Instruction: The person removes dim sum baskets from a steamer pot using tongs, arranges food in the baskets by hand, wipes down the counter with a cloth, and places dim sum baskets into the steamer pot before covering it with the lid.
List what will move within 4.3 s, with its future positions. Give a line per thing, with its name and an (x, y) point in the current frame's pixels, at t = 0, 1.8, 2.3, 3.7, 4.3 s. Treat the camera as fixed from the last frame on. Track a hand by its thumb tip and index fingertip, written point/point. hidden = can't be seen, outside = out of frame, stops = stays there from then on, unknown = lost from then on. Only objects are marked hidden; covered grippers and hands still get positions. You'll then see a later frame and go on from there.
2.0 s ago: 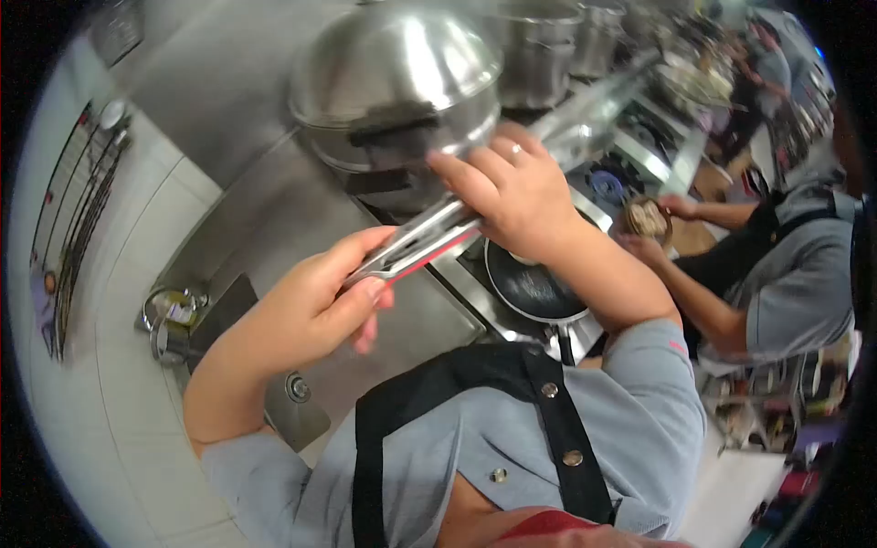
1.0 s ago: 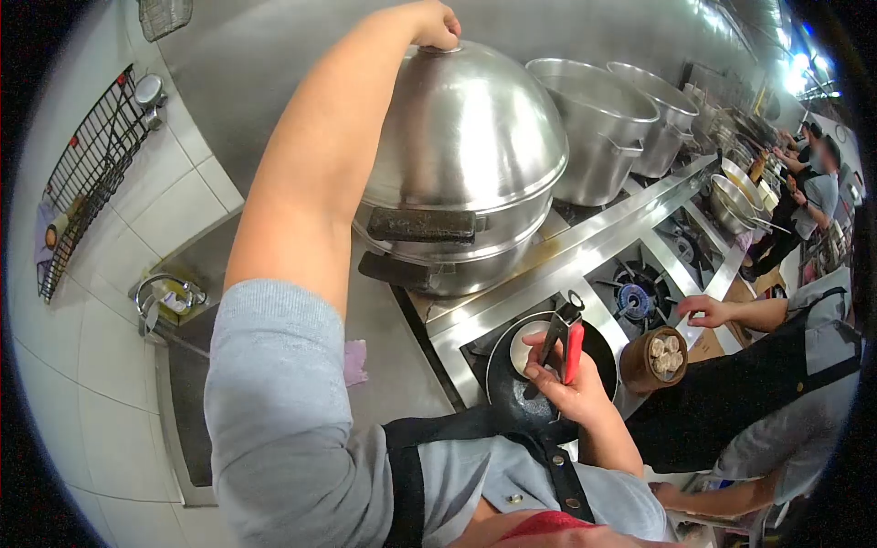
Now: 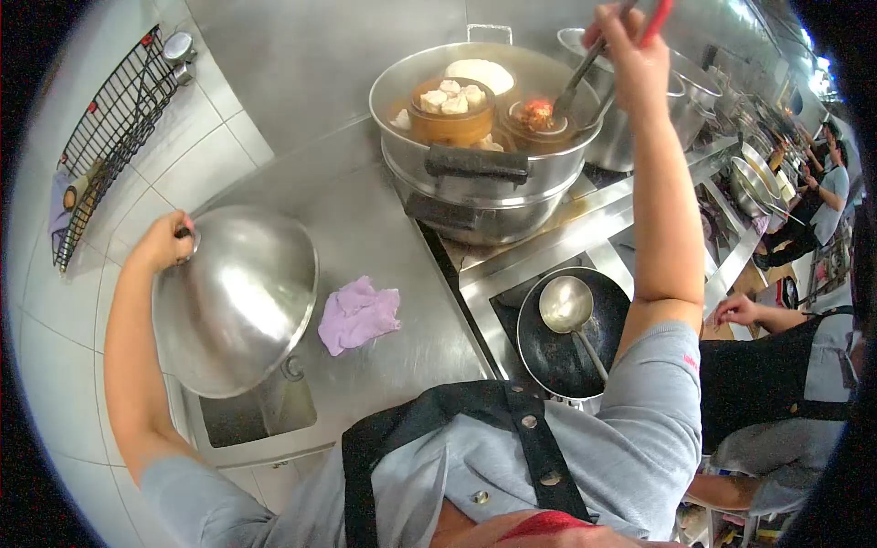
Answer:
domed steel steamer lid: (236, 299) (337, 280) stops
bamboo basket of braised meat: (537, 123) hidden hidden hidden (841, 367)

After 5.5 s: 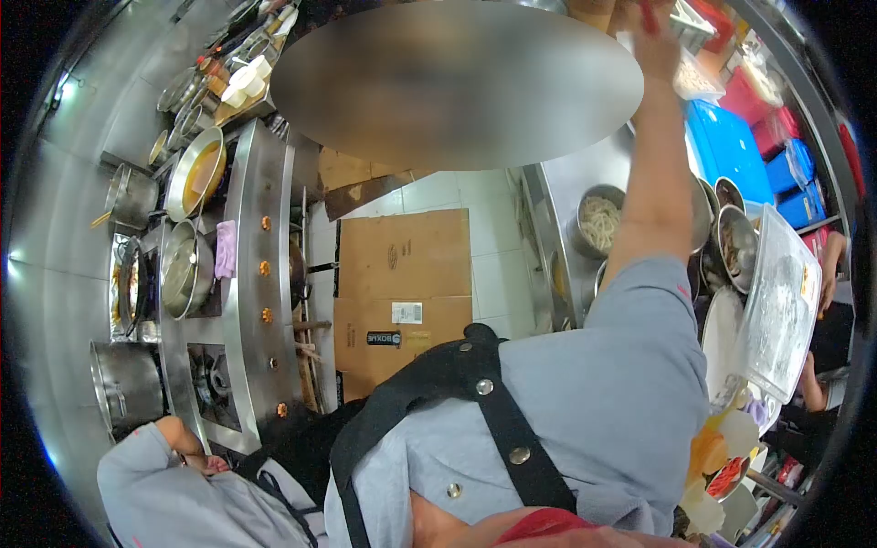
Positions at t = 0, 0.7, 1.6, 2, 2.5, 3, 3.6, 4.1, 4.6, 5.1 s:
metal tongs with red grip: (647, 16) outside outside hidden hidden hidden outside outside outside outside
left hand: (289, 456)/(290, 459) outside outside outside outside outside outside outside outside outside
right hand: (635, 11)/(644, 13) outside outside unknown

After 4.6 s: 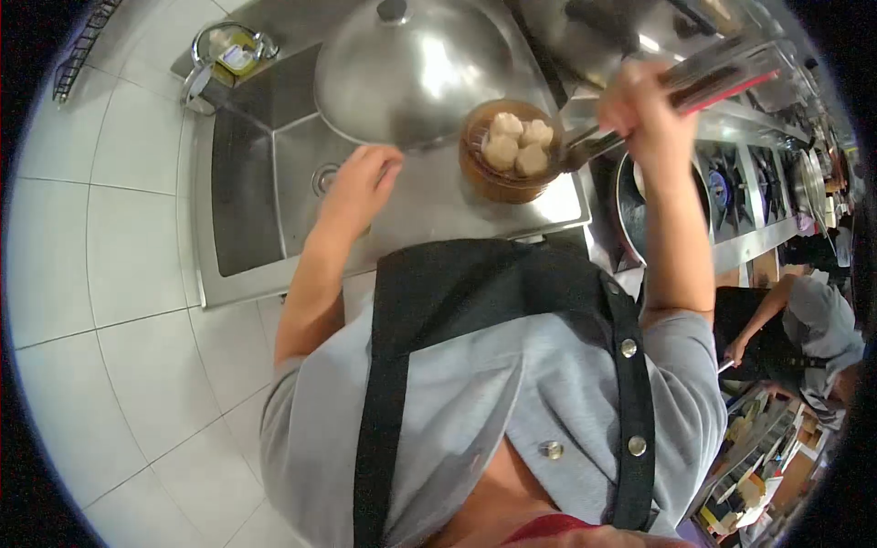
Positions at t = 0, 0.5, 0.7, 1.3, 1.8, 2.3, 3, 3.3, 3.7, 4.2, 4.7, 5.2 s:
metal tongs with red grip: (665, 103) (628, 128) (630, 132) (655, 140) (614, 125) (615, 130) (617, 106) (610, 101) (637, 113) (602, 98) (607, 86) (625, 84)
siu mai dumpling: (537, 133) (537, 133) (537, 133) (537, 133) (537, 133) (529, 157) (531, 154) (531, 154) (518, 155) (505, 151) (519, 139) (556, 133)
left hand: (400, 167)/(402, 154) (495, 150)/(520, 145) (498, 152)/(518, 146) (372, 120)/(364, 109) (364, 231)/(369, 221) (364, 227)/(366, 218) (366, 225)/(366, 217) (367, 225)/(367, 219) (365, 227)/(364, 221) (364, 225)/(363, 218) (362, 226)/(362, 219) (361, 228)/(359, 225)
right hand: (623, 68)/(627, 89) (574, 118)/(582, 131) (571, 123)/(577, 132) (638, 111)/(620, 102) (564, 108)/(558, 103) (561, 122)/(560, 119) (589, 79)/(582, 89) (579, 92)/(571, 95) (647, 79)/(632, 87) (622, 76)/(598, 82) (596, 64)/(581, 82) (567, 78)/(573, 87)

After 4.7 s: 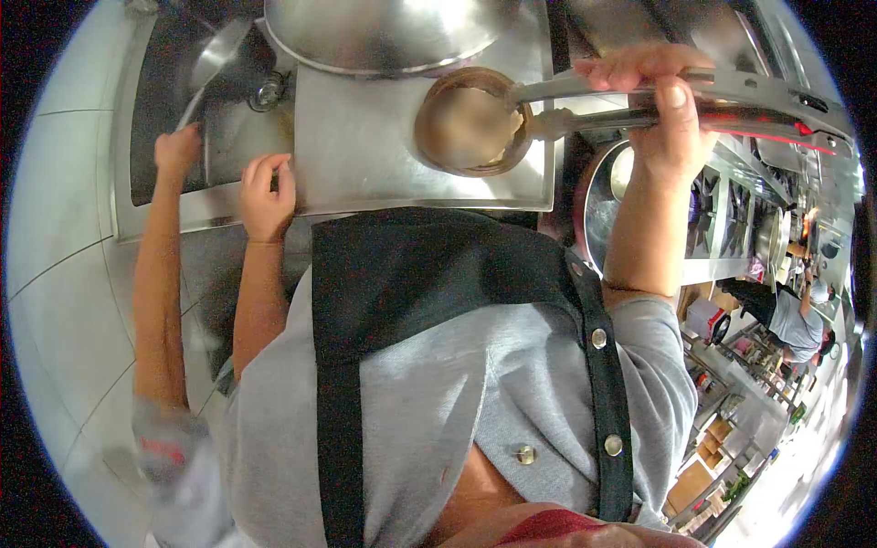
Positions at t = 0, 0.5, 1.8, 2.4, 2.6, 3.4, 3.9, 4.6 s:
metal tongs with red grip: (671, 107) (684, 110) (625, 115) (744, 147) (744, 153) (739, 186) (804, 321) (771, 232)
siu mai dumpling: (514, 121) (569, 124) (569, 95) hidden hidden (506, 119) stops
left hand: (284, 164)/(285, 155) (282, 166)/(282, 161) (292, 160)/(291, 155) (334, 140)/(333, 126) (446, 129)/(456, 109) (447, 122)/(443, 116) (265, 83)/(250, 64) (477, 70)/(476, 54)
right hand: (674, 76)/(633, 80) (617, 67)/(617, 79) (675, 121)/(665, 126) (722, 105)/(688, 107) (609, 76)/(595, 80) (696, 139)/(670, 124) (830, 318)/(830, 295) (813, 235)/(789, 214)

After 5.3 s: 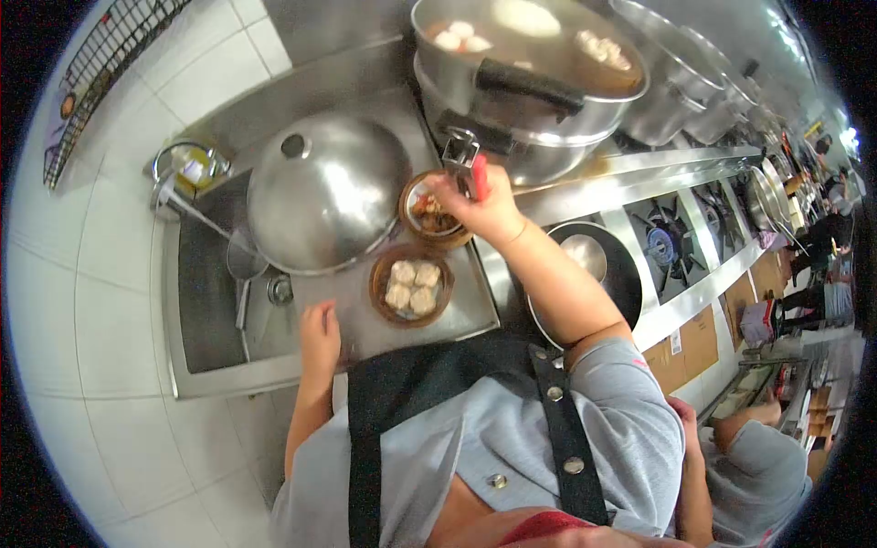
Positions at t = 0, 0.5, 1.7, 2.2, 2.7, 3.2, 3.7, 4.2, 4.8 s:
metal tongs with red grip: (463, 175) (676, 161) hidden (265, 242) (306, 285) outside outside outside outside
bamboo basket of meat with red chili: (433, 210) (515, 224) (481, 35) (271, 306) (319, 316) stops
bamboo basket of white dumplings: (459, 38) (459, 38) (459, 38) (459, 38) (459, 38) (459, 38) (459, 38) (459, 38) (468, 11)
left hand: (330, 312)/(331, 304) (329, 333)/(323, 318) (334, 335)/(322, 319) (260, 362)/(244, 347) (282, 347)/(271, 332) (290, 339)/(278, 324) (289, 339)/(271, 328) (293, 336)/(274, 325) (290, 342)/(276, 331)
right hand: (428, 187)/(443, 184) (602, 143)/(627, 166) unknown

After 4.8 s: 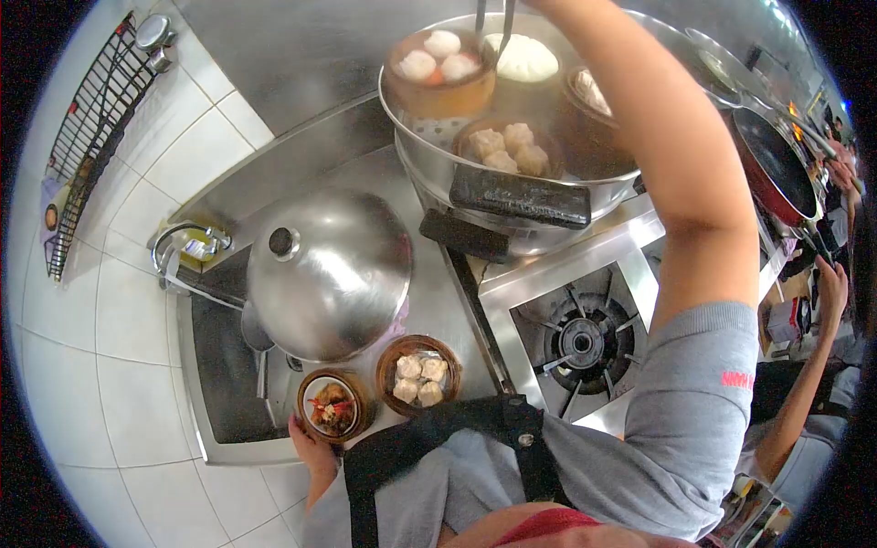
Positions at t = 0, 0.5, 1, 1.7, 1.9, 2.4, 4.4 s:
metal tongs with red grip: (496, 19) (616, 33) (616, 74) (517, 410) (484, 465) (437, 453) outside
bamboo basket of meat with red chili: (334, 404) (334, 404) (334, 404) (334, 404) (334, 404) (334, 404) (408, 50)
bamboo basket of white dumplings: (440, 74) (504, 125) (504, 139) hidden hidden hidden (505, 140)

